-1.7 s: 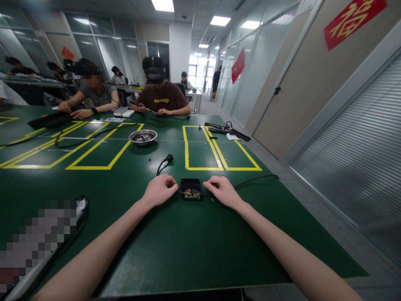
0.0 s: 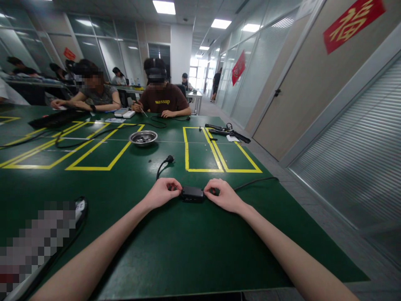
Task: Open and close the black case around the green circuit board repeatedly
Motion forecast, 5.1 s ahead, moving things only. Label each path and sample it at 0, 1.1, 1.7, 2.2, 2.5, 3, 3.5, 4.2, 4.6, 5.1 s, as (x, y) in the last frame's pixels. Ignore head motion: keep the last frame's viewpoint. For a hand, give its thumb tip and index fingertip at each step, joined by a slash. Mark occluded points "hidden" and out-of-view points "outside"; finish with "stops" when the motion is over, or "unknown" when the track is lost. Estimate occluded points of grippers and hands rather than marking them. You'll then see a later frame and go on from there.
green circuit board with black power cord: (193, 199) (192, 198) (196, 199) (196, 200) (197, 202) (194, 202) (196, 204) (208, 175) (263, 145) (238, 158)
black plastic case lid: (193, 192) (192, 193) (197, 196) (197, 199) (197, 200) (193, 199) (196, 201) (208, 174) (263, 143) (238, 157)
black plastic case base: (193, 201) (192, 200) (197, 200) (196, 203) (197, 206) (194, 204) (196, 207) (207, 178) (262, 145) (237, 160)
left hand: (181, 192)/(181, 193) (182, 193)/(183, 194) (199, 204)/(189, 198) (199, 207)/(187, 203) (201, 213)/(195, 199) (200, 209)/(191, 203) (193, 214)/(191, 197) (165, 173)/(160, 180) (181, 184)/(171, 192) (183, 186)/(172, 194)
right hand: (206, 193)/(206, 196) (199, 198)/(202, 193) (199, 206)/(197, 196) (199, 205)/(199, 201) (198, 197)/(196, 200) (199, 213)/(191, 200) (197, 210)/(195, 204) (213, 180)/(215, 179) (264, 148)/(264, 153) (236, 161)/(239, 160)

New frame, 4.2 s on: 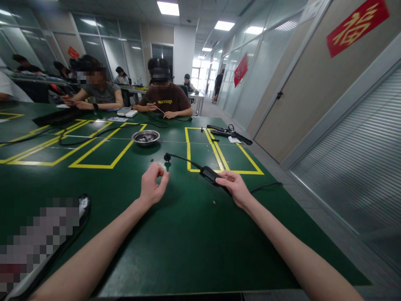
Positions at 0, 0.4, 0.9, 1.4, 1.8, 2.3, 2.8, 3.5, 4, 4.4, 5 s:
green circuit board with black power cord: (211, 176) (266, 146) (240, 160) (237, 162) (239, 160) (239, 164) (242, 161) (242, 161) (240, 164) stops
black plastic case lid: (211, 174) (266, 145) (240, 158) (237, 161) (239, 160) (241, 158) (241, 157) hidden hidden hidden hidden
black plastic case base: (209, 178) (264, 146) (239, 161) (237, 163) (238, 162) (238, 165) (238, 165) (238, 165) (235, 167) stops
left hand: (167, 172)/(162, 179) (183, 183)/(173, 192) (184, 185)/(173, 194) stops
right hand: (215, 180)/(217, 180) (267, 150)/(267, 154) (238, 162)/(241, 161) (236, 164)/(239, 163) (239, 163)/(239, 160) (248, 160)/(246, 159) (238, 164)/(240, 160) (242, 165)/(240, 161) (239, 168)/(237, 166) (237, 167)/(237, 164) (237, 167)/(241, 164)

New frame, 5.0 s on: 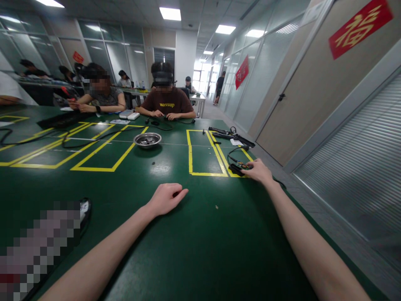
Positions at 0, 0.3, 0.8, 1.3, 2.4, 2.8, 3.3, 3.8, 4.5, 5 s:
green circuit board with black power cord: (242, 166) (244, 168) (202, 183) (188, 202) (190, 192) (192, 205) (191, 211) stops
black plastic case lid: hidden hidden (200, 179) (189, 195) (193, 187) (189, 190) stops
black plastic case base: (237, 171) (237, 171) (199, 189) (191, 218) stops
left hand: (187, 190)/(175, 200) (187, 190)/(174, 199) (186, 189)/(175, 197) (192, 217)/(184, 203) (185, 197)/(182, 193) (180, 211)/(177, 207) (181, 216)/(171, 210) (180, 218)/(171, 212) (178, 217)/(171, 212) (179, 214)/(174, 214)
right hand: (240, 170)/(244, 167) (241, 170)/(246, 170) (205, 191)/(202, 183) (192, 212)/(182, 201) (189, 202)/(185, 188) (207, 202)/(207, 206) (206, 206)/(204, 207) (205, 208)/(203, 209) (204, 211)/(202, 212) (204, 210)/(203, 214)

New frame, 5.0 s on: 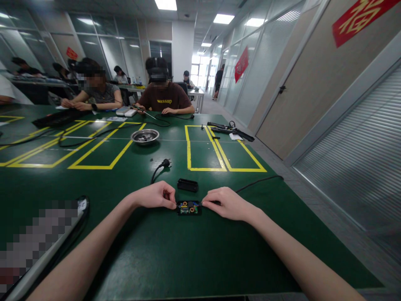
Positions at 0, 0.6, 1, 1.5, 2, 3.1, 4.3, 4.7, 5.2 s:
green circuit board with black power cord: (189, 207) (189, 199) (188, 195) (188, 195) (188, 195) (188, 197) (195, 196) (195, 199) (197, 202)
black plastic case lid: (187, 185) (187, 185) (188, 183) (189, 183) (189, 186) (189, 193) (195, 194) (195, 196) (196, 201)
black plastic case base: (189, 213) (189, 204) (188, 199) (188, 199) (188, 199) (188, 199) (195, 197) (195, 202) (197, 206)
left hand: (178, 210)/(173, 210) (178, 200)/(173, 201) (179, 182)/(177, 185) (178, 183)/(178, 184) (178, 186)/(177, 186) (185, 191)/(178, 193) (194, 201)/(192, 195) (196, 207)/(199, 195) (195, 212)/(195, 201)
right hand: (203, 205)/(202, 209) (201, 199)/(200, 201) (201, 185)/(199, 189) (200, 184)/(199, 186) (199, 184)/(199, 188) (196, 198)/(194, 188) (196, 197)/(194, 195) (198, 190)/(202, 191) (198, 210)/(194, 201)

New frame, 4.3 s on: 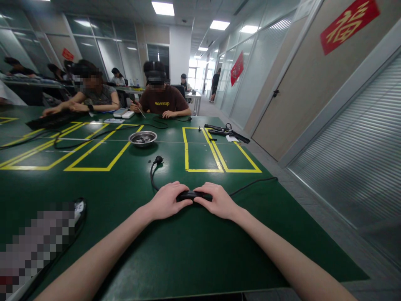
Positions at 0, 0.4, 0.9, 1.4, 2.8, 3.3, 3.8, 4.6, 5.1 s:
green circuit board with black power cord: (193, 196) (193, 200) (194, 203) (195, 191) (237, 160) (241, 164) (242, 160) (238, 162) (189, 188)
black plastic case lid: (193, 195) (193, 197) (194, 201) (195, 190) (237, 158) (243, 159) (242, 157) (237, 158) (188, 184)
black plastic case base: (193, 198) (193, 203) (194, 206) (194, 194) (236, 162) (240, 165) (240, 165) (234, 165) (187, 194)
left hand: (192, 201)/(190, 196) (193, 207)/(197, 196) (193, 212)/(193, 202) (189, 195)/(192, 175) (191, 200)/(192, 202) (191, 200)/(191, 202) (191, 200)/(191, 203) (191, 200)/(191, 203) (187, 194)/(188, 186)
right hand: (194, 198)/(192, 196) (195, 191)/(200, 192) (196, 211)/(192, 202) (197, 195)/(201, 194) (236, 164)/(238, 161) (248, 160)/(246, 160) (239, 163)/(240, 160) (236, 164)/(236, 164) (191, 194)/(191, 193)

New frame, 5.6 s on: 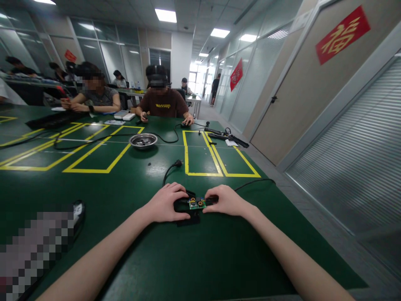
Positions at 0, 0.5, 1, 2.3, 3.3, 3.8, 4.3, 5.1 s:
green circuit board with black power cord: (196, 204) (192, 202) (187, 201) (187, 202) (186, 217) (187, 214) (185, 201) (185, 200)
black plastic case base: (187, 219) (187, 219) (187, 219) (187, 219) (187, 219) (187, 220) (185, 205) (185, 205)
left hand: (189, 219)/(189, 200) (189, 213)/(191, 193) (181, 198)/(177, 202) (172, 206)/(167, 202) (173, 222)/(166, 216) (174, 217)/(168, 215) (176, 194)/(170, 199) (177, 190)/(175, 190)
right hand: (202, 213)/(205, 204) (198, 204)/(201, 205) (196, 210)/(195, 196) (209, 195)/(213, 205) (207, 216)/(207, 219) (199, 212)/(200, 216) (197, 196)/(197, 201) (197, 190)/(197, 192)

